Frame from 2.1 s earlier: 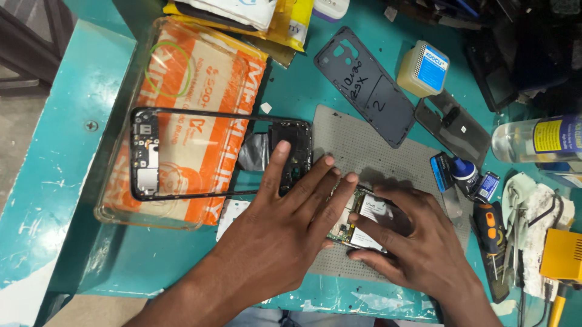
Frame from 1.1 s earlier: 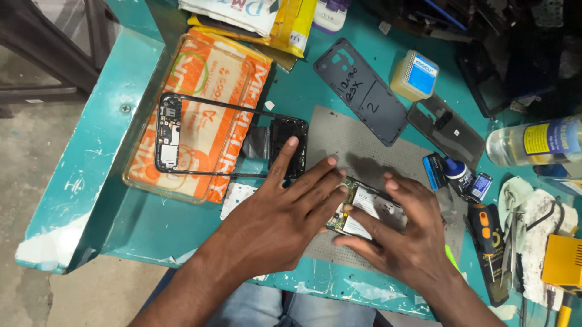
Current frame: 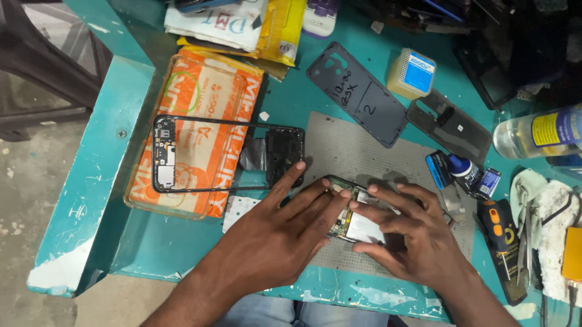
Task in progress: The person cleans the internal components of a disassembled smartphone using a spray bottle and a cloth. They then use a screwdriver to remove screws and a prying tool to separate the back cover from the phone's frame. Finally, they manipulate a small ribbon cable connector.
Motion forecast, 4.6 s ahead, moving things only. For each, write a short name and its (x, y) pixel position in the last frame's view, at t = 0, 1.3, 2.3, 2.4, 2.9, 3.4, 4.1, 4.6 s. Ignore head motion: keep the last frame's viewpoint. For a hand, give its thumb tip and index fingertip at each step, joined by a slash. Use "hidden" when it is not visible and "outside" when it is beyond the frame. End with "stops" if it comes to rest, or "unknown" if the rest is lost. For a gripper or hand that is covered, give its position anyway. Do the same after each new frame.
opened smartphone with exposed battery and circuit board: (362, 216) (356, 222) (355, 216) (355, 215) (356, 215) (362, 214) (353, 219) (348, 219)
left hand: (326, 241)/(339, 193) (325, 236)/(333, 179) (312, 226)/(331, 176) (315, 223)/(332, 175) (313, 228)/(331, 176) (307, 226)/(331, 182) (308, 227)/(330, 181) (312, 229)/(331, 180)
right hand: (353, 251)/(383, 223) (347, 252)/(375, 242) (349, 248)/(365, 218) (348, 248)/(363, 217) (346, 245)/(366, 220) (347, 246)/(363, 226) (343, 245)/(359, 208) (331, 246)/(357, 227)

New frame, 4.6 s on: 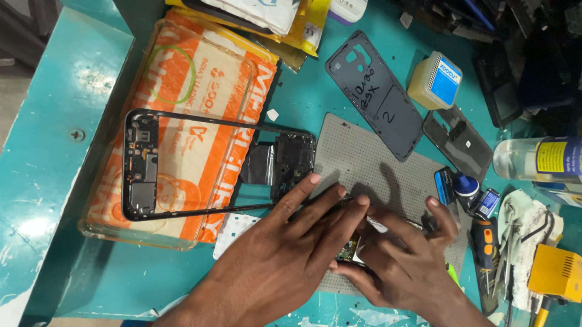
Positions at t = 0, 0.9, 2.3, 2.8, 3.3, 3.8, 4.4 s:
opened smartphone with exposed battery and circuit board: (358, 243) (402, 256) (427, 261) (429, 265) (455, 302) (450, 296) (436, 279)
left hand: (320, 257)/(349, 204) (361, 288)/(359, 204) (432, 273)/(425, 248) (436, 280)/(429, 248) (454, 314)/(474, 297) (461, 313)/(478, 296) (446, 291)/(440, 269)
right hand: (333, 267)/(362, 246) (372, 270)/(451, 248) (434, 262)/(439, 237) (437, 266)/(439, 243) (435, 292)/(450, 272) (438, 285)/(444, 267) (447, 283)/(445, 247)

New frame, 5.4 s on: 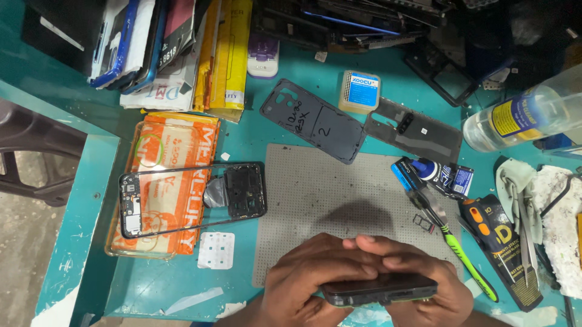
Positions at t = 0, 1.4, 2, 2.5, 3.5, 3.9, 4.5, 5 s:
opened smartphone with exposed battery and circuit board: (378, 290) (374, 265) (357, 243) (343, 232) (350, 252) (354, 235) (361, 249) (366, 265)
left hand: (373, 292)/(359, 270) (358, 275)/(356, 251) (351, 252)/(347, 227) (348, 238)/(342, 215) (358, 262)/(342, 233) (342, 245)/(346, 211) (351, 260)/(345, 228) (355, 277)/(356, 256)
right hand: (391, 303)/(392, 262) (383, 264)/(390, 252) (376, 245)/(375, 223) (362, 242)/(356, 201) (361, 255)/(360, 226) (372, 242)/(361, 202) (378, 259)/(371, 230) (377, 270)/(381, 243)

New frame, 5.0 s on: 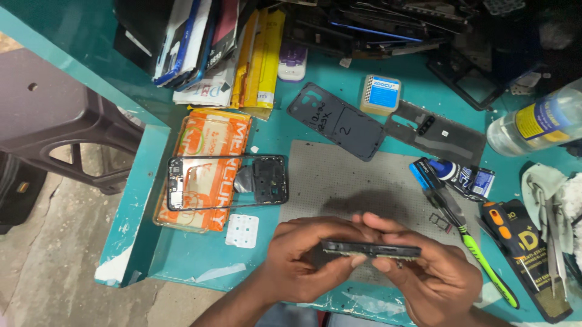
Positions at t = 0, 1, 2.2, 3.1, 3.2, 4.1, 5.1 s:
opened smartphone with exposed battery and circuit board: (369, 252) (368, 245) (367, 252) (375, 255) (376, 257) (370, 250) (358, 246)
left hand: (358, 260)/(359, 240) (360, 255)/(363, 229) (362, 258)/(358, 235) (369, 264)/(361, 237) (367, 267)/(359, 239) (364, 257)/(357, 231) (360, 241)/(354, 216)
right hand: (381, 259)/(386, 234) (382, 256)/(385, 228) (396, 264)/(379, 227) (397, 259)/(386, 245) (397, 260)/(389, 246) (397, 254)/(389, 235) (386, 245)/(379, 214)

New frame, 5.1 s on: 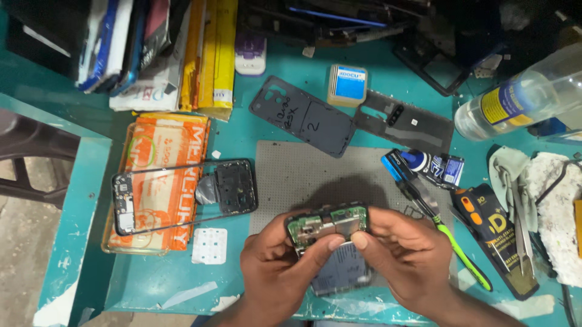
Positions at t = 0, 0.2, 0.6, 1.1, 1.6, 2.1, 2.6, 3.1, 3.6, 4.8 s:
left hand: (333, 244)/(326, 218) (326, 239)/(321, 222) (332, 242)/(321, 223) (339, 249)/(321, 225) (336, 250)/(317, 227) (339, 240)/(320, 214) (345, 242)/(324, 223) (346, 247)/(324, 227) (346, 248)/(324, 227) (363, 254)/(333, 233)
right hand: (361, 244)/(353, 211) (367, 251)/(351, 208) (371, 244)/(359, 213) (375, 240)/(365, 213) (379, 245)/(375, 213) (366, 239)/(367, 209) (366, 237)/(367, 208) (365, 243)/(366, 211) (370, 245)/(369, 216) (372, 247)/(372, 222)

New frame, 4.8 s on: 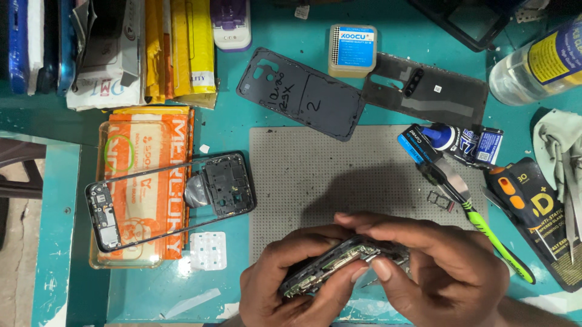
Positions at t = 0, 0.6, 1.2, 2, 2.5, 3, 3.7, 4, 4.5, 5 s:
opened smartphone with exposed battery and circuit board: (340, 262) (336, 262) (336, 265) (328, 256) (325, 251) (323, 251) (321, 254) (315, 253) (313, 271) (322, 278)
left hand: (365, 265)/(327, 243) (362, 266)/(326, 242) (360, 265)/(324, 245) (343, 260)/(315, 239) (333, 253)/(305, 236) (333, 252)/(302, 235) (334, 256)/(304, 237) (338, 264)/(316, 238) (344, 282)/(307, 246) (351, 287)/(305, 258)
right hand: (377, 258)/(375, 227) (383, 252)/(379, 223) (380, 252)/(374, 225) (370, 253)/(373, 218) (367, 256)/(380, 237) (364, 253)/(377, 231) (364, 256)/(369, 237) (367, 261)/(378, 244) (386, 288)/(379, 263) (382, 295)/(378, 271)

